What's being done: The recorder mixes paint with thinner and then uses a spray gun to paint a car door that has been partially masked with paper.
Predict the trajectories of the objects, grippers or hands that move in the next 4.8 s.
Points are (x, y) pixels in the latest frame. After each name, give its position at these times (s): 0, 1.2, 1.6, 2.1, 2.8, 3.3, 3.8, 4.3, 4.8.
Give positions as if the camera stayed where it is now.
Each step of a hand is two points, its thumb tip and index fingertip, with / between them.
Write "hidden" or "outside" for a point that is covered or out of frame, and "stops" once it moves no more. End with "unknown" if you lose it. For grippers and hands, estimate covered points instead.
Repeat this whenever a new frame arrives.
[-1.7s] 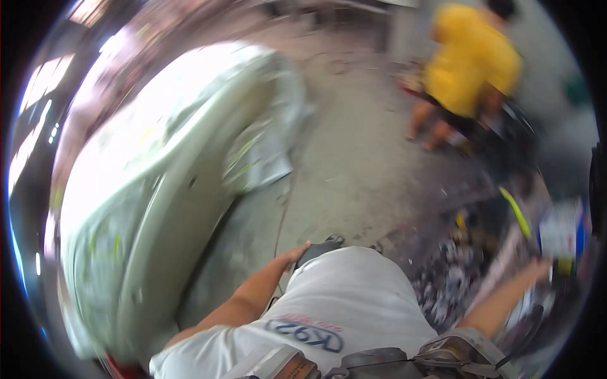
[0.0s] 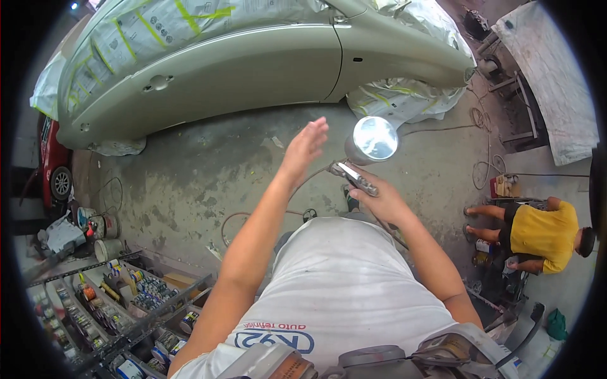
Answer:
metal spray gun with cup: (355, 171) (380, 145) (396, 148) (516, 261) (477, 326) (470, 349) outside outside outside
round metal cup lid: (376, 137) (367, 117) (384, 120) (515, 272) (465, 344) outside stops
air hose with yellow-taped end: (396, 237) (425, 161) (446, 212) (467, 264) (496, 275) (496, 295) (482, 337) (473, 359) (472, 353)
left hand: (312, 123)/(324, 122) (418, 114)/(406, 84) (441, 141)/(449, 112) (493, 263)/(506, 251) (477, 316)/(475, 320) (475, 334)/(471, 340) (471, 374)/(472, 371) outside outside
right hand: (352, 193)/(351, 172) (373, 164)/(366, 146) (391, 170)/(394, 152) (519, 264)/(522, 269) (487, 348)/(488, 351) outside outside outside outside

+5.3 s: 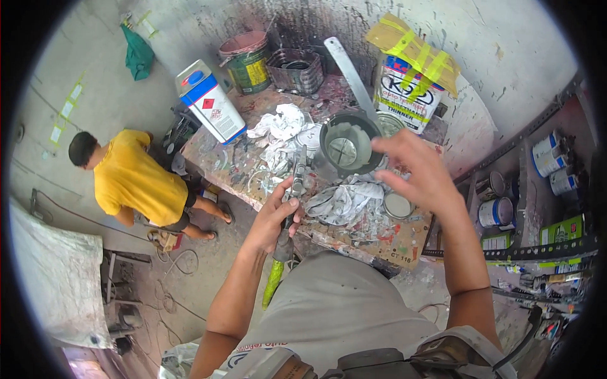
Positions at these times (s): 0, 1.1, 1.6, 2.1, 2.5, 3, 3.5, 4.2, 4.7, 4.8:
metal spray gun with cup: (302, 175) (261, 209) (267, 209) (271, 208) (273, 209) (274, 210) (276, 208) stops
dark paint strainer funnel: (349, 144) (281, 170) (291, 172) (297, 172) (301, 174) (304, 174) (308, 173) stops
flat metal stirring stick: (349, 76) (404, 81) (408, 82) (404, 84) (404, 86) (407, 86) (408, 83) (411, 83) (410, 85) (415, 86)
air hose with yellow-taped end: (273, 282) (265, 298) (268, 297) stops
left hand: (296, 200)/(296, 179) (271, 229)/(271, 219) (277, 229)/(278, 220) (281, 228)/(280, 219) (283, 229)/(280, 222) (284, 229)/(280, 225) (285, 228)/(280, 223) (288, 229)/(283, 221) stops
right hand: (382, 173)/(376, 147) (401, 100)/(405, 97) (402, 99)/(405, 98) (393, 102)/(394, 103) (393, 105)/(394, 106) (400, 104)/(401, 104) (399, 100)/(402, 101) (404, 97)/(407, 99) (398, 107)/(400, 110) (406, 97)/(409, 101)

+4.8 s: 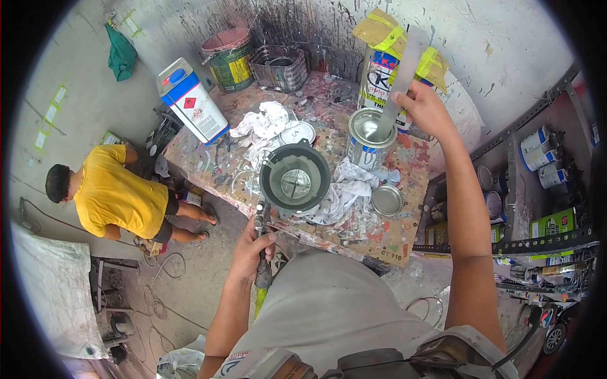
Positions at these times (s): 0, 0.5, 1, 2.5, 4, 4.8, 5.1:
metal spray gun with cup: (264, 211) (266, 204) (273, 190) (290, 184) (294, 182) (291, 189) (285, 191)
dark paint strainer funnel: (295, 176) (298, 169) (305, 148) (324, 142) (332, 144) (325, 154) (320, 159)
flat metal stirring stick: (401, 82) (408, 92) (413, 55) outside (449, 39) (425, 88) (440, 103)
small open paint can: (370, 140) (369, 139) (360, 109) (328, 57) (328, 64) (380, 127) (377, 138)
air hose with yellow-taped end: (261, 300) (259, 299) (258, 296) (264, 287) stops
left hand: (274, 234)/(270, 226) (275, 229)/(274, 213) (279, 214)/(279, 200) (294, 208)/(297, 190) (297, 209)/(302, 194) (295, 213)/(300, 195) (292, 217)/(294, 194)
right hand: (391, 94)/(394, 97) (378, 122)/(381, 123) (376, 91)/(375, 81) (353, 35)/(348, 21) (353, 47)/(344, 23) (393, 112)/(396, 120) (404, 126)/(412, 129)

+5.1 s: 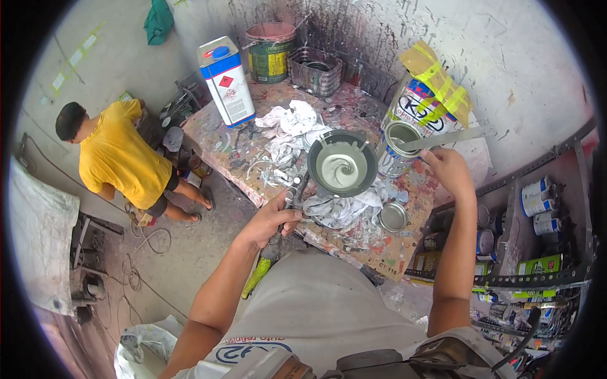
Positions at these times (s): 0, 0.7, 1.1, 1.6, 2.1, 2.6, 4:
metal spray gun with cup: (301, 188) (310, 179) (317, 174) (331, 157) (323, 150) (216, 143) (179, 126)
dark paint strainer funnel: (342, 164) (358, 148) (377, 121) (389, 125) (407, 133) stops
white and blue thinner tin: (227, 83) (227, 83) (227, 83) (227, 83) (227, 83) (227, 83) (209, 95)
air hose with yellow-taped end: (256, 277) (256, 277) (260, 273) (266, 259) (260, 248) (186, 240) (163, 212)
left hand: (302, 214)/(307, 193) (306, 210)/(312, 190) (311, 206)/(316, 189) (324, 188)/(328, 171) (317, 178)/(320, 166) (213, 175)/(219, 156) (178, 144)/(181, 136)
right hand: (422, 151)/(428, 155) (388, 176)/(384, 169) (411, 156)/(407, 150) (417, 154)/(414, 147) (424, 154)/(423, 137) (273, 104)/(309, 72) (205, 91)/(206, 42)

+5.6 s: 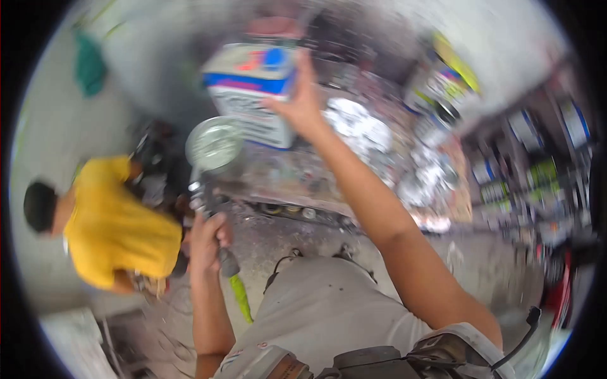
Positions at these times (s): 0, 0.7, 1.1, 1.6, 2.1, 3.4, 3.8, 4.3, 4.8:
metal spray gun with cup: (202, 188) (335, 189) (373, 189) (374, 191) (355, 164) (381, 243) (452, 302) (493, 347) outside
round metal cup lid: hidden (456, 173) (448, 168) (430, 169) (377, 124) (415, 226) (465, 311) (496, 362) outside
white and blue thinner tin: (254, 93) (265, 98) stops
paint-stained white rag: (425, 182) (425, 182) (425, 182) (425, 182) (427, 163) (440, 195) (440, 195) hidden hidden
air hose with yellow-taped end: (241, 298) (324, 288) (353, 293) (353, 298) (325, 279) (327, 307) (423, 316) (467, 337) (470, 342)
left hand: (223, 213)/(221, 197) (339, 216)/(338, 213) (379, 221)/(372, 201) (381, 219)/(364, 199) (351, 191)/(352, 188) (372, 265)/(373, 260) (444, 313)/(445, 309) (484, 346)/(483, 344) (471, 321)/(472, 316)
right hand: (267, 101)/(304, 51) (452, 188)/(446, 153) (432, 190)/(451, 162) (429, 189)/(410, 157) (431, 151)/(428, 137) (445, 180)/(437, 185) (480, 293)/(473, 294) (495, 342)/(491, 353) (476, 376)/outside

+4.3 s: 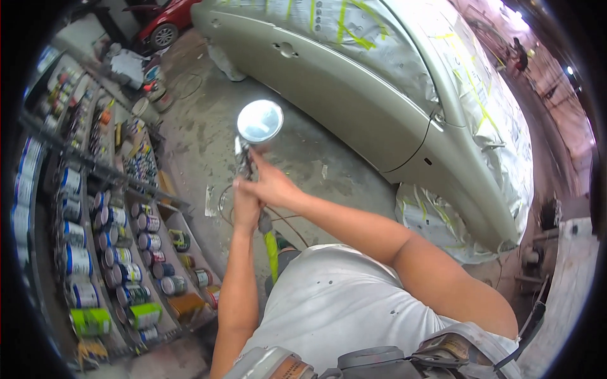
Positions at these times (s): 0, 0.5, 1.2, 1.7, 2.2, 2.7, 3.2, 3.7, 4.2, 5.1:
metal spray gun with cup: (247, 156) (317, 87) (318, 75) (278, 54) (289, 67) (234, 60) (215, 78) (216, 75) (215, 77) (152, 134)
round metal cup lid: (260, 121) (343, 72) (337, 72) (293, 47) (298, 64) (246, 57) (211, 86) (209, 84) (208, 84) (139, 142)
air hose with yellow-taped end: (272, 254) (268, 164) (265, 114) (248, 89) (242, 93) (201, 74) (232, 81) (229, 85) (188, 71) (204, 145)
paper-masked front car door: (351, 81) (351, 81) (351, 81) (351, 81) (351, 81) (351, 81) (351, 81) (351, 81) (342, 66) (333, 82)
left hand: (257, 180)/(255, 171) (246, 191)/(241, 179) (192, 165)/(189, 170) (215, 67)/(218, 69) (210, 47)/(214, 57) (257, 44)/(263, 55) (234, 78)/(243, 83) (262, 63)/(273, 67) (286, 15)/(291, 16) (242, 41)/(250, 40)
right hand: (238, 184)/(256, 146) (299, 91)/(306, 83) (305, 73)/(321, 71) (268, 58)/(281, 53) (279, 67)/(292, 67) (223, 60)/(237, 60) (211, 74)/(222, 75) (214, 70)/(222, 74) (214, 71)/(222, 77) (158, 125)/(159, 131)

